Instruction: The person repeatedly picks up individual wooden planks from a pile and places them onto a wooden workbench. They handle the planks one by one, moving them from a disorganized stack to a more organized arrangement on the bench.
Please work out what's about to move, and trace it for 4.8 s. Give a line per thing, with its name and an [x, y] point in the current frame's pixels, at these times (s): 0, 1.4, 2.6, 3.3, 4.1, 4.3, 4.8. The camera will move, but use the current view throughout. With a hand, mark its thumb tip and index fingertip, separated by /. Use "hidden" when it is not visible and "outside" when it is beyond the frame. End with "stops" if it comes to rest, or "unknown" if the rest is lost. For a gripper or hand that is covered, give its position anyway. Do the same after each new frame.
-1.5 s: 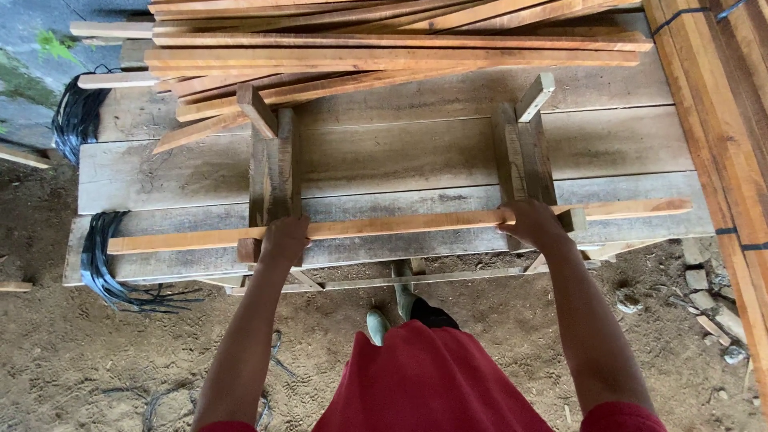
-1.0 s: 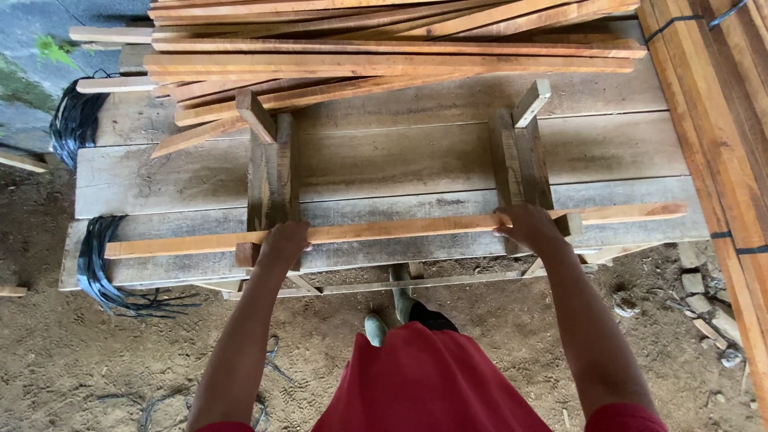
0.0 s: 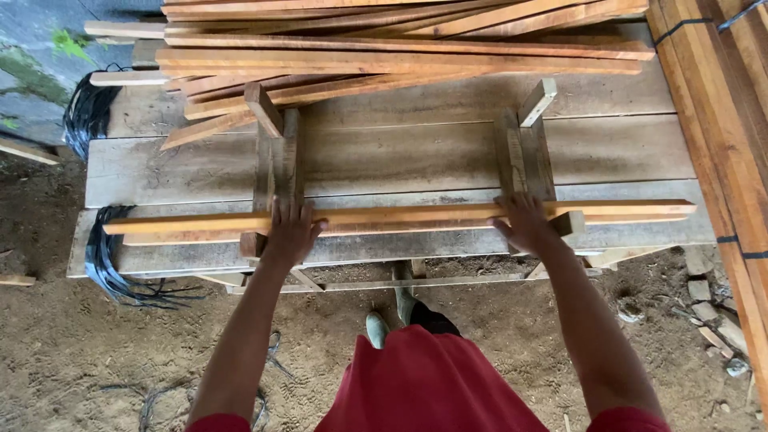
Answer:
long orange wooden plank: [400, 215] [399, 224] [399, 176] stops
long orange wooden plank: [400, 61] [400, 61] [400, 61] [400, 61] [394, 70] [396, 57] [394, 30]
left hand: [326, 225]/[309, 203] [374, 232]/[373, 223] [349, 187]/[346, 193] [310, 89]/[313, 78] [318, 81]/[320, 75] [317, 72]/[318, 52] [313, 53]/[306, 31]
right hand: [490, 222]/[495, 199] [424, 230]/[429, 222] [471, 159]/[482, 165] [479, 69]/[481, 62] [469, 71]/[472, 64] [478, 71]/[482, 50] [488, 42]/[489, 12]

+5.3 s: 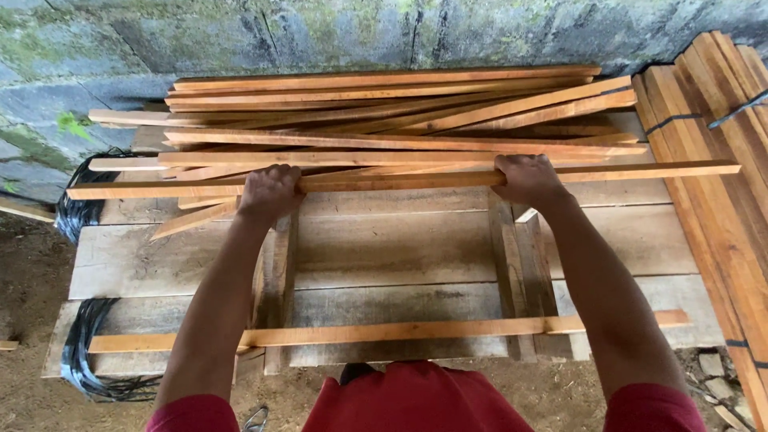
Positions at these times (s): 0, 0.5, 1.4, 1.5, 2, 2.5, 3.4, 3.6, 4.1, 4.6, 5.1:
long orange wooden plank: [403, 181] [403, 203] [400, 271] [398, 280] [396, 288] [398, 287] [400, 286] [400, 293] [403, 285] [404, 292] [404, 295]
left hand: [298, 190]/[291, 180] [320, 224]/[299, 198] [317, 285]/[311, 267] [317, 297]/[311, 278] [314, 303]/[310, 280] [326, 295]/[323, 279] [304, 300]/[298, 287] [313, 303]/[312, 288] [317, 296]/[310, 275] [304, 305]/[307, 282] [306, 305]/[309, 286]
right hand: [496, 189]/[505, 176] [500, 212]/[507, 189] [485, 271]/[493, 254] [482, 285]/[489, 267] [487, 295]/[492, 278] [481, 293]/[482, 282] [518, 294]/[522, 285] [510, 302]/[512, 286] [499, 292]/[505, 269] [513, 300]/[510, 284] [507, 302]/[514, 296]

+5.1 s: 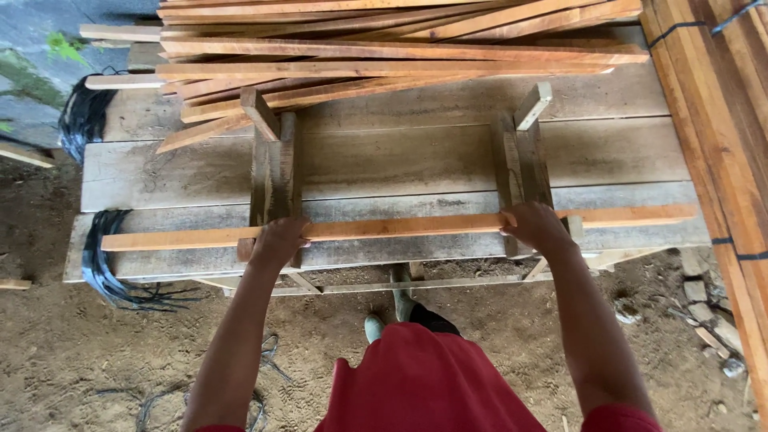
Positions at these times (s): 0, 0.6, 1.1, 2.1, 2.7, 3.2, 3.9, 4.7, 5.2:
long orange wooden plank: [401, 227] [397, 228] [396, 224] [397, 226] [395, 228] [400, 224] [413, 214] stops
left hand: [306, 242]/[308, 224] [306, 242]/[304, 224] [302, 238]/[298, 215] [294, 247]/[293, 224] [359, 241]/[353, 233] [315, 243]/[310, 227] [331, 218]/[311, 227] [332, 95]/[326, 78] [328, 63]/[317, 40]
right hand: [500, 229]/[507, 225] [501, 232]/[506, 226] [499, 230]/[510, 217] [508, 233]/[506, 217] [467, 234]/[468, 224] [512, 234]/[515, 224] [484, 218]/[489, 208] [487, 72]/[486, 58] [454, 67]/[458, 53]

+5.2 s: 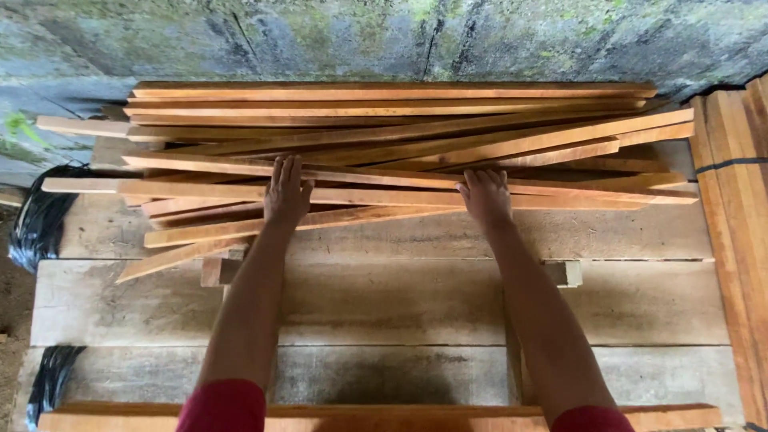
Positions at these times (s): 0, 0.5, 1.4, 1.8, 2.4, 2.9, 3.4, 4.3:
long reddish-brown wooden plank: [406, 178] [407, 176] [410, 190] [412, 224] [403, 299] [393, 303] [386, 326] [382, 318]
left hand: [310, 183]/[298, 156] [299, 176]/[297, 164] [283, 199]/[284, 172] [295, 217]/[291, 207] [305, 302]/[294, 291] [307, 306]/[293, 287] [312, 327]/[306, 325] [315, 316]/[293, 323]
right hand: [459, 187]/[465, 172] [463, 186]/[466, 170] [484, 201]/[493, 192] [497, 229]/[505, 225] [434, 316]/[459, 284] [443, 319]/[452, 299] [442, 330]/[446, 329] [453, 331]/[470, 335]

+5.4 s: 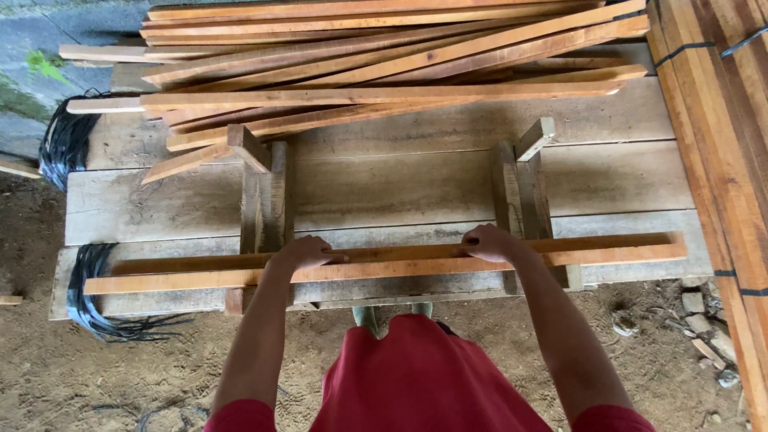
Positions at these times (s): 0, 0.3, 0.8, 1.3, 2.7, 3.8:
left hand: [331, 260]/[322, 267] [329, 261]/[319, 269] [341, 238]/[329, 241] [343, 258]/[326, 264] [340, 227]/[324, 238] [338, 194]/[333, 173]
right hand: [463, 254]/[464, 255] [460, 256]/[465, 263] [459, 230]/[460, 236] [461, 250]/[467, 255] [468, 223]/[483, 231] [462, 182]/[465, 164]

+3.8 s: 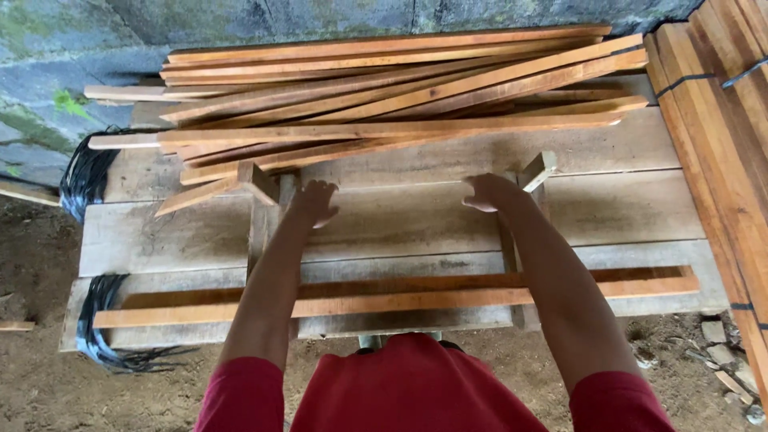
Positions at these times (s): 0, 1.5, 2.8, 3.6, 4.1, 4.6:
long pale orange wooden plank: [391, 130] [358, 107] [356, 231] [379, 275] [368, 300] [371, 305]
left hand: [339, 210]/[334, 190] [343, 170]/[333, 153] [317, 225]/[303, 209] [324, 278]/[313, 264] [314, 280]/[313, 278] [310, 284]/[309, 274]
right hand: [462, 200]/[466, 181] [446, 159]/[443, 141] [456, 219]/[473, 201] [459, 272]/[468, 255] [464, 276]/[463, 268] [470, 282]/[470, 269]

